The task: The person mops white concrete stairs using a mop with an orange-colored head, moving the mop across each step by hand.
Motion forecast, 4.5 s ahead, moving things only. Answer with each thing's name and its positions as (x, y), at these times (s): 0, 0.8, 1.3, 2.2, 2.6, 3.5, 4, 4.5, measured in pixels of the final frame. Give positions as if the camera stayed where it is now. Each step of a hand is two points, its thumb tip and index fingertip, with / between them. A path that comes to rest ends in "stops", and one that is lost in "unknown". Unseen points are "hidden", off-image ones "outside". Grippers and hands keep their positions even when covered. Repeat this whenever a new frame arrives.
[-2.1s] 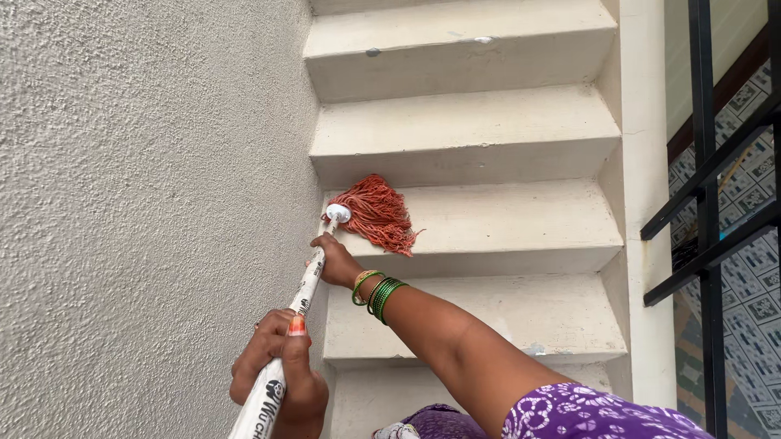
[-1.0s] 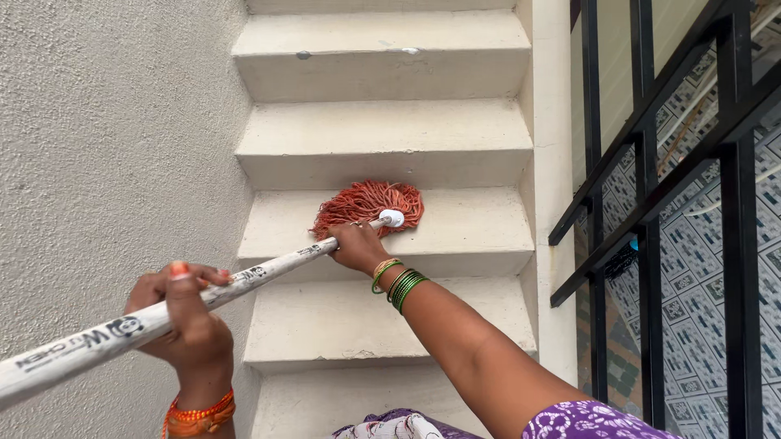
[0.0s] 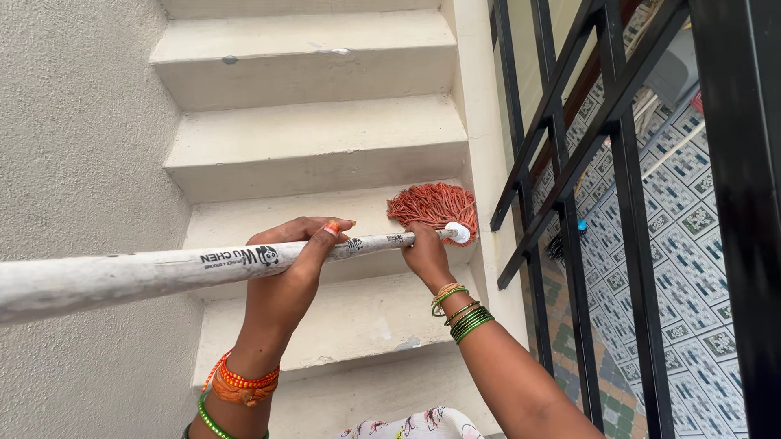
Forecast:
orange string mop with white handle: (364, 245) (369, 241) (334, 243) (361, 252) (337, 245) (355, 246) (367, 238) (378, 215)
left hand: (332, 227)/(347, 225) (348, 241)/(357, 238) (292, 228)/(309, 227) (339, 262)/(345, 253) (311, 246)/(316, 244) (336, 254)/(338, 243) (350, 241)/(354, 235) (367, 209)/(369, 207)
right hand: (405, 240)/(409, 235) (398, 223)/(407, 225) (381, 234)/(394, 235) (402, 233)/(407, 230) (375, 243)/(376, 239) (372, 228)/(388, 230) (375, 222)/(390, 228) (385, 205)/(401, 208)

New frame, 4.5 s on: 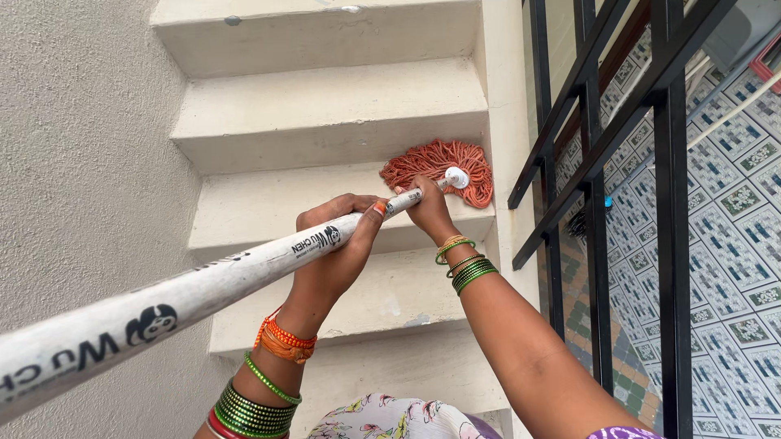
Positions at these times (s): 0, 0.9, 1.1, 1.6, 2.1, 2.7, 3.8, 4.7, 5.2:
orange string mop with white handle: (392, 206) (384, 227) (407, 233) (423, 247) (419, 275) (443, 251) (406, 229) (320, 242) (145, 268)
left hand: (382, 206)/(385, 202) (365, 231)/(373, 227) (401, 249)/(405, 243) (421, 275)/(418, 265) (456, 293)/(469, 272) (444, 287)/(457, 289) (402, 241)/(412, 237) (279, 287)/(275, 283) (61, 329)/(55, 320)
right hand: (397, 191)/(416, 196) (398, 211)/(411, 218) (409, 208)/(425, 217) (417, 221)/(437, 227) (430, 229)/(449, 235) (436, 219)/(455, 226) (428, 215)/(436, 216) (347, 211)/(371, 221) (188, 235)/(221, 238)

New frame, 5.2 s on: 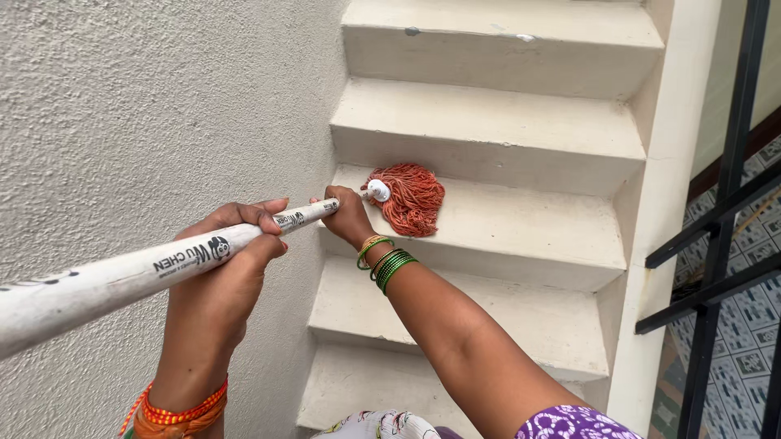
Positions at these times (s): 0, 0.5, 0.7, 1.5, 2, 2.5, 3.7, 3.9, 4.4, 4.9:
orange string mop with white handle: (297, 217) (277, 213) (290, 218) (508, 244) (460, 250) (326, 214) (375, 261) (427, 269) (496, 267) (413, 265)
left hand: (280, 240)/(280, 233) (254, 218)/(261, 216) (257, 215)/(266, 210) (512, 257)/(520, 257) (452, 280)/(459, 271) (317, 241)/(323, 225) (366, 288)/(373, 274) (418, 296)/(428, 284) (497, 297)/(505, 290) (406, 311)/(411, 297)
right hand: (310, 201)/(334, 210) (301, 223)/(308, 221) (334, 225)/(336, 220) (520, 244)/(523, 242) (475, 228)/(486, 234) (338, 203)/(348, 203) (414, 253)/(422, 253) (459, 263)/(468, 262) (521, 262)/(525, 256) (430, 243)/(434, 241)

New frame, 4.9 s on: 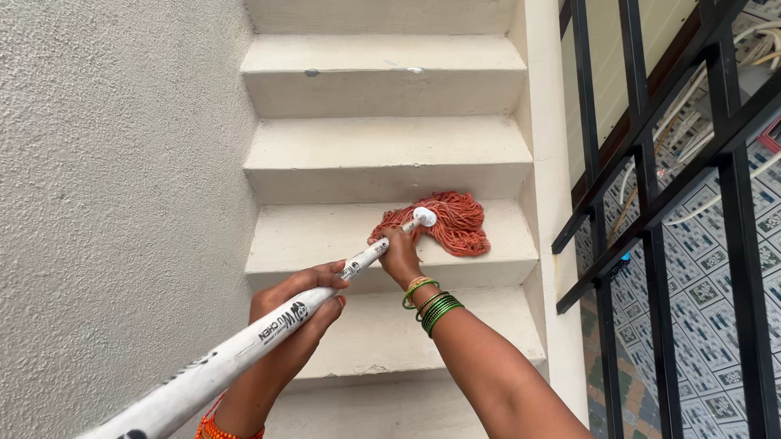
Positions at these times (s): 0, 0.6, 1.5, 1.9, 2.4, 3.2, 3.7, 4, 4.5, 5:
orange string mop with white handle: (356, 265) (248, 276) (207, 280) (232, 256) (218, 268) (303, 234) (236, 226) (236, 235) (384, 227) (456, 230)
left hand: (340, 303)/(343, 289) (240, 328)/(241, 309) (169, 292)/(169, 291) (222, 268)/(224, 259) (167, 280)/(171, 272) (282, 242)/(284, 229) (221, 228)/(226, 218) (218, 235)/(220, 225) (375, 235)/(380, 227) (457, 243)/(463, 229)
right hand: (376, 244)/(380, 242) (244, 261)/(254, 257) (258, 270)/(264, 268) (254, 248)/(253, 246) (292, 263)/(299, 260) (330, 221)/(342, 224) (243, 235)/(245, 227) (282, 243)/(284, 236) (416, 230)/(417, 218) (462, 234)/(472, 223)

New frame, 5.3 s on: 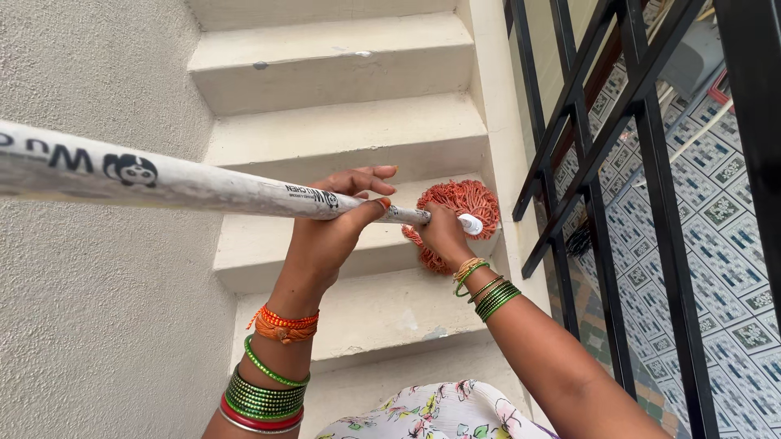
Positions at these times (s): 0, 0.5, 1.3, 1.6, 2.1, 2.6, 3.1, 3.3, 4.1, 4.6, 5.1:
orange string mop with white handle: (395, 213) (405, 241) (345, 233) (276, 247) (202, 255) (175, 275) (188, 281) (232, 271) (376, 228) (362, 204) (416, 209)
left hand: (381, 207)/(389, 195) (388, 249)/(393, 254) (310, 237)/(315, 239) (228, 251)/(231, 252) (144, 263)/(151, 267) (120, 280)/(119, 273) (122, 292)/(99, 273) (177, 276)/(157, 262) (358, 229)/(338, 214) (340, 201)/(337, 191) (392, 216)/(393, 209)
right hand: (417, 223)/(422, 216) (424, 234)/(427, 229) (366, 227)/(372, 228) (304, 240)/(306, 239) (221, 254)/(230, 248) (199, 277)/(201, 271) (258, 263)/(264, 261) (297, 257)/(303, 251) (403, 229)/(407, 220) (395, 210)/(400, 202) (439, 201)/(447, 201)

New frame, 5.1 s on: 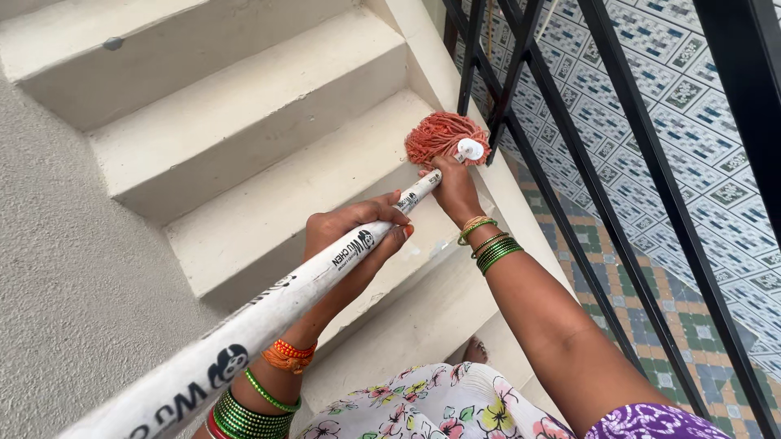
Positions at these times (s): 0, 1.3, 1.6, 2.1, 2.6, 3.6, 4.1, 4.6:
orange string mop with white handle: (411, 198) (257, 155) (305, 209) (382, 196) (433, 192) (401, 214) (335, 256) (129, 309)
left hand: (406, 230)/(404, 222) (205, 213)/(194, 213) (280, 237)/(279, 232) (386, 221)/(388, 217) (458, 217)/(459, 211) (428, 247)/(428, 247) (336, 317)/(334, 300) outside
right hand: (422, 173)/(432, 171) (295, 102)/(317, 100) (341, 179)/(341, 177) (397, 177)/(396, 176) (427, 185)/(425, 181) (409, 188)/(407, 185) (351, 223)/(351, 220) (183, 281)/(186, 271)

